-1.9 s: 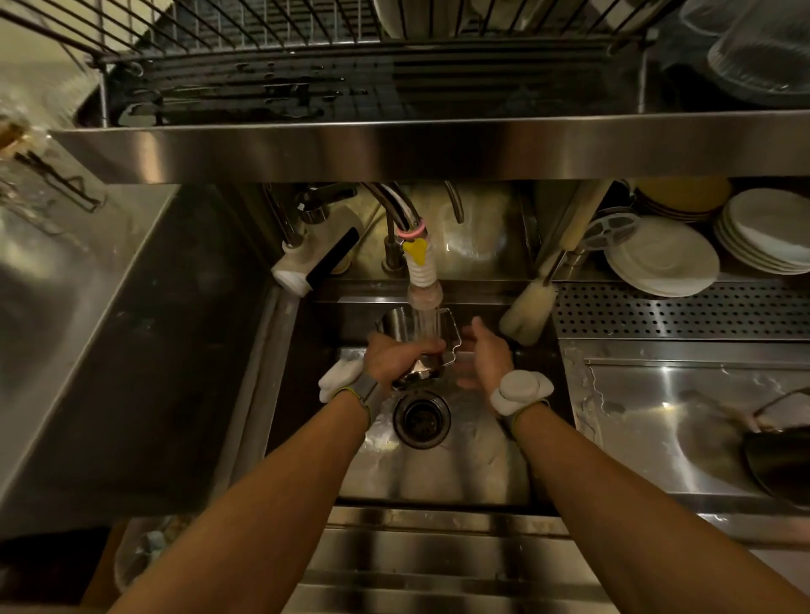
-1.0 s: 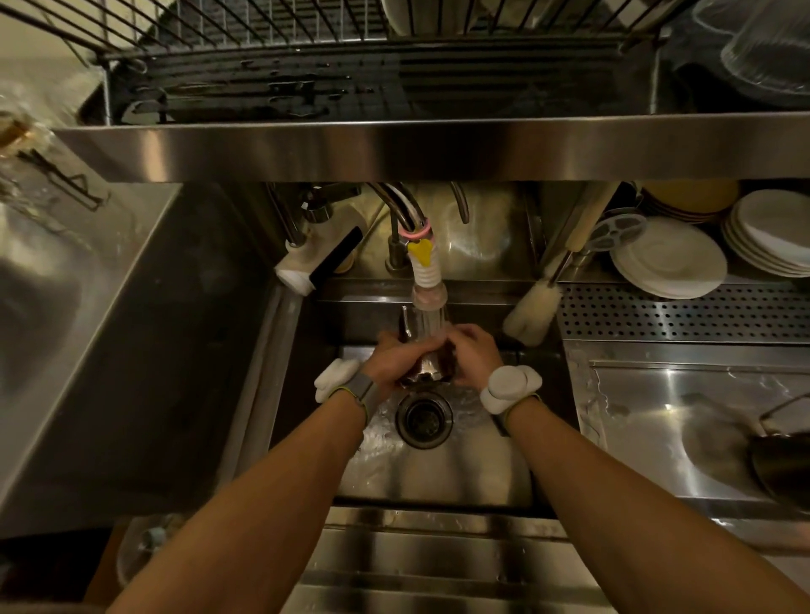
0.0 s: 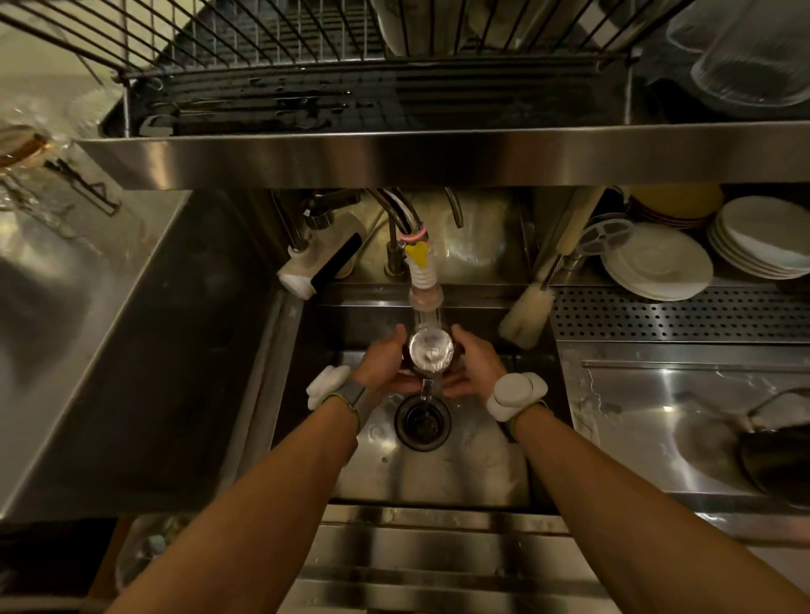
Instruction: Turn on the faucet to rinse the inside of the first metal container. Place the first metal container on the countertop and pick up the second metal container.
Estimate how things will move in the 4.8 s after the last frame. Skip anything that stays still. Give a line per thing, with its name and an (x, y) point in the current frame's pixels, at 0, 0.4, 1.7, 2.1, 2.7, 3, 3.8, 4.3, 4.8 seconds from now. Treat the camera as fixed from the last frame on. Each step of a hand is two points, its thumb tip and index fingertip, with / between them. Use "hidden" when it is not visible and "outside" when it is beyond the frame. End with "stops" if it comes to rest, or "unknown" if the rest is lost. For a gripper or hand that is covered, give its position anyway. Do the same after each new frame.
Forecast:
small shiny steel pitcher: (430, 352) (433, 352) (431, 351) (423, 351) (419, 348) (424, 349) (438, 369) (433, 361) (432, 404)
left hand: (402, 323)/(419, 343) (409, 316)/(420, 345) (381, 333)/(370, 350) (364, 241)/(327, 201) (359, 225)/(343, 206) (356, 225)/(349, 206) (423, 329)/(440, 341) (421, 328)/(427, 331) (423, 352)/(438, 378)
right hand: (451, 326)/(445, 335) (453, 326)/(442, 339) (404, 371)/(433, 324) (398, 375)/(432, 322) (400, 375)/(429, 326) (403, 376)/(434, 325) (430, 359)/(442, 331) (439, 338)/(430, 328) (440, 366)/(425, 378)

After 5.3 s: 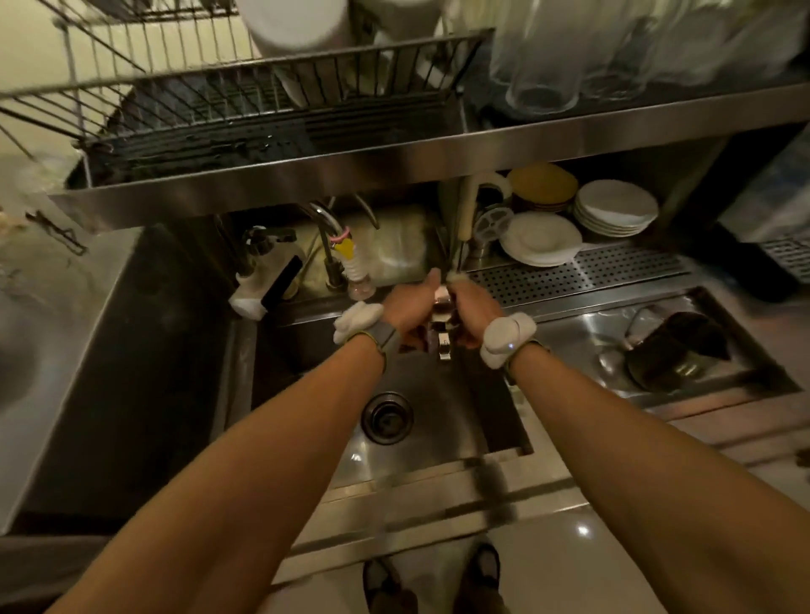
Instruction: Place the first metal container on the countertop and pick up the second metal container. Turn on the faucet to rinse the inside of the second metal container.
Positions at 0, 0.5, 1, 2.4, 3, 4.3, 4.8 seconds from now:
small shiny steel pitcher: (442, 317) (544, 307) (540, 328) hidden (545, 331) stops
larger steel pitcher with dark interior: (675, 351) (675, 351) (675, 351) (646, 336) (494, 259) (382, 338) (380, 338)
left hand: (441, 265)/(444, 298) (551, 253)/(538, 290) (555, 274)/(544, 311) (649, 301)/(645, 284) (475, 231)/(472, 214) (289, 246)/(280, 236) unknown
right hand: (447, 289)/(440, 297) (557, 268)/(545, 287) (555, 283)/(539, 309) (650, 328)/(676, 302) (482, 265)/(499, 231) (371, 344)/(375, 299) (363, 346)/(370, 299)

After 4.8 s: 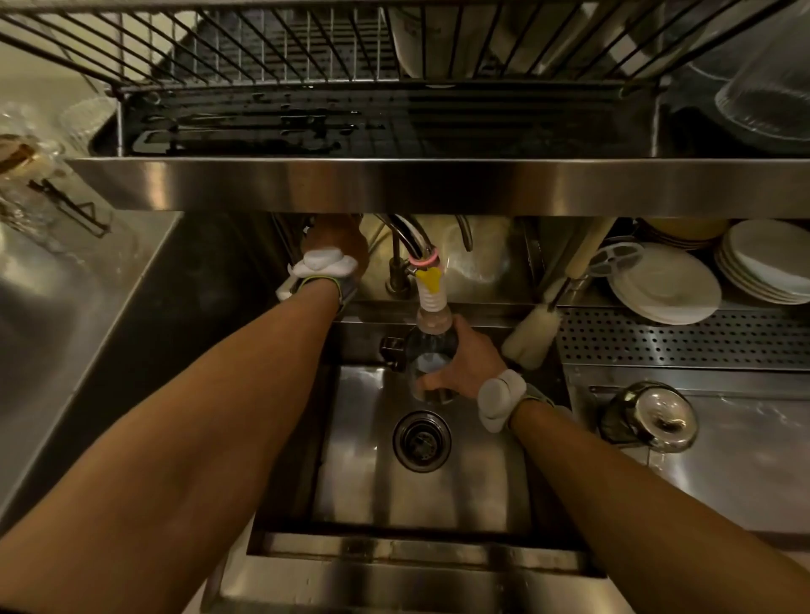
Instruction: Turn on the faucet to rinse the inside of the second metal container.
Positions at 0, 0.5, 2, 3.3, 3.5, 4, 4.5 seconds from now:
larger steel pitcher with dark interior: (433, 361) (436, 367) (439, 375) (428, 388) (425, 387) (400, 381) (391, 387)
right hand: (415, 384)/(433, 324) (417, 391)/(438, 328) (424, 396)/(447, 335) (421, 408)/(442, 346) (424, 418)/(452, 338) (442, 417)/(464, 358) (448, 424)/(467, 363)

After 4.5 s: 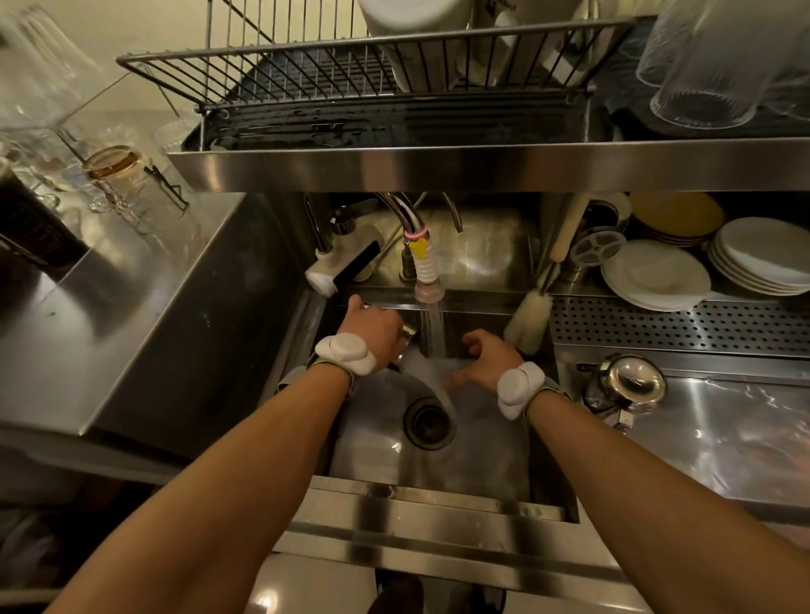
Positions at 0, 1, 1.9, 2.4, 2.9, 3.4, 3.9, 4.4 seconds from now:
larger steel pitcher with dark interior: (392, 342) (429, 351) (427, 350) (428, 347) (431, 344) (435, 346) (403, 341) (399, 332)
left hand: (404, 332)/(391, 336) (394, 335)/(404, 343) (365, 331)/(369, 332) (372, 342)/(380, 341) (366, 348)/(377, 340) (405, 332)/(409, 341) (406, 327)/(399, 335) (415, 328)/(404, 329)
right hand: (443, 382)/(464, 336) (412, 371)/(441, 322) (411, 370)/(439, 325) (412, 366)/(442, 323) (415, 361)/(445, 319) (417, 368)/(445, 328) (438, 372)/(469, 328) (450, 372)/(474, 331)

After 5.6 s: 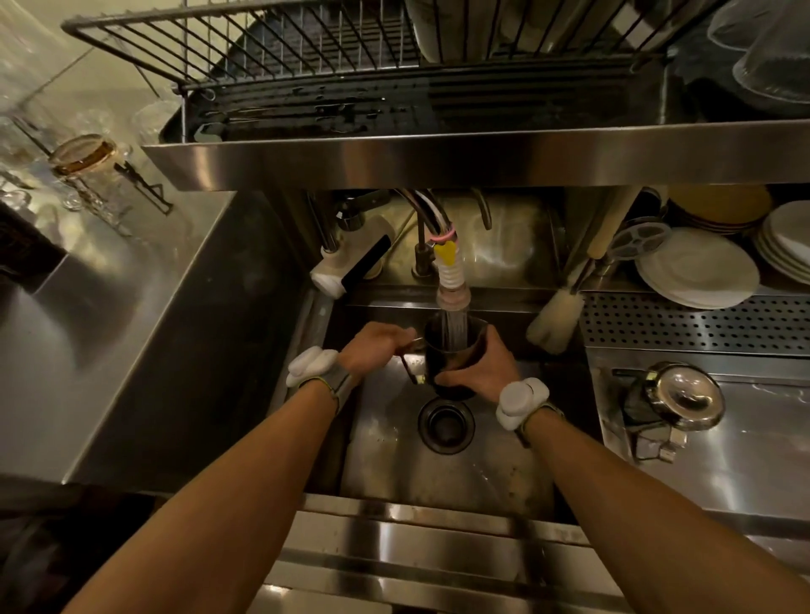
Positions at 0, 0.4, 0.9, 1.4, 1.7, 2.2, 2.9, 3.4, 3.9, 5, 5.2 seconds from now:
larger steel pitcher with dark interior: (453, 356) (464, 339) (455, 338) (448, 341) (457, 339) (449, 337) (406, 328) (388, 306) (427, 334) (459, 361) (450, 364)
left hand: (411, 330)/(417, 344) (385, 331)/(397, 337) (390, 312)/(398, 318) (389, 316)/(400, 314) (396, 339)/(414, 320) (426, 319)/(422, 328) (422, 328)/(406, 332) (418, 324)/(408, 326) (430, 321)/(420, 334) (402, 327)/(409, 333) (397, 326)/(404, 332)
right hand: (436, 379)/(465, 328) (437, 360)/(480, 318) (429, 360)/(477, 318) (425, 363)/(467, 317) (431, 360)/(476, 315) (424, 357)/(455, 317) (453, 383)/(483, 335) (457, 381)/(486, 334) (460, 385)/(488, 335) (442, 385)/(475, 330) (439, 389)/(465, 330)

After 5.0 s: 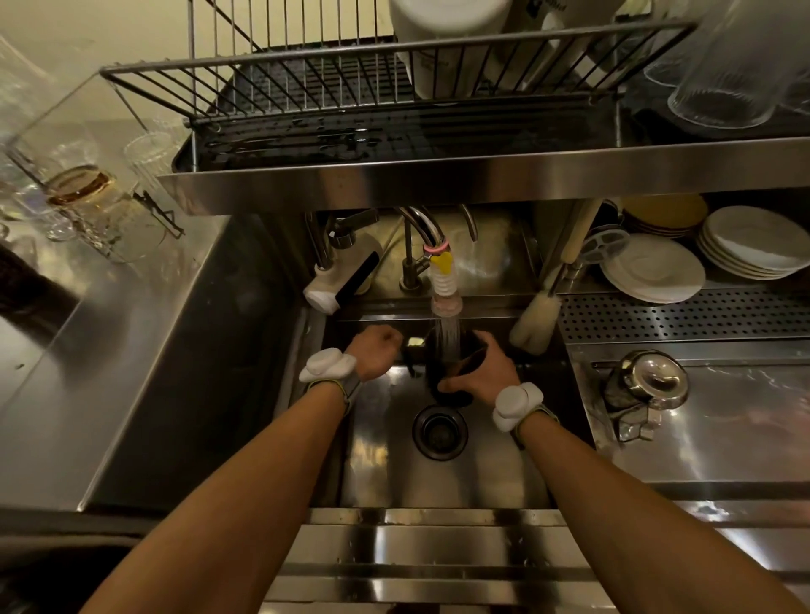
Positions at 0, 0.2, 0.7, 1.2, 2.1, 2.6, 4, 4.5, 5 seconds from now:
larger steel pitcher with dark interior: (453, 365) (445, 368) (447, 364) (450, 363) (437, 368) (410, 358) (447, 360) (441, 359) (447, 367)
left hand: (398, 337)/(404, 342) (393, 336)/(399, 341) (379, 337)/(383, 337) (377, 342)/(387, 331) (416, 351)/(415, 362) (423, 351)/(410, 350) (405, 316)/(417, 346) (382, 326)/(393, 353) (441, 345)/(446, 364)
right hand: (440, 388)/(465, 335) (438, 392)/(456, 336) (440, 390)/(460, 334) (443, 387)/(461, 332) (435, 401)/(440, 370) (459, 388)/(479, 354) (427, 361)/(459, 339) (427, 361)/(453, 339) (452, 349)/(436, 364)

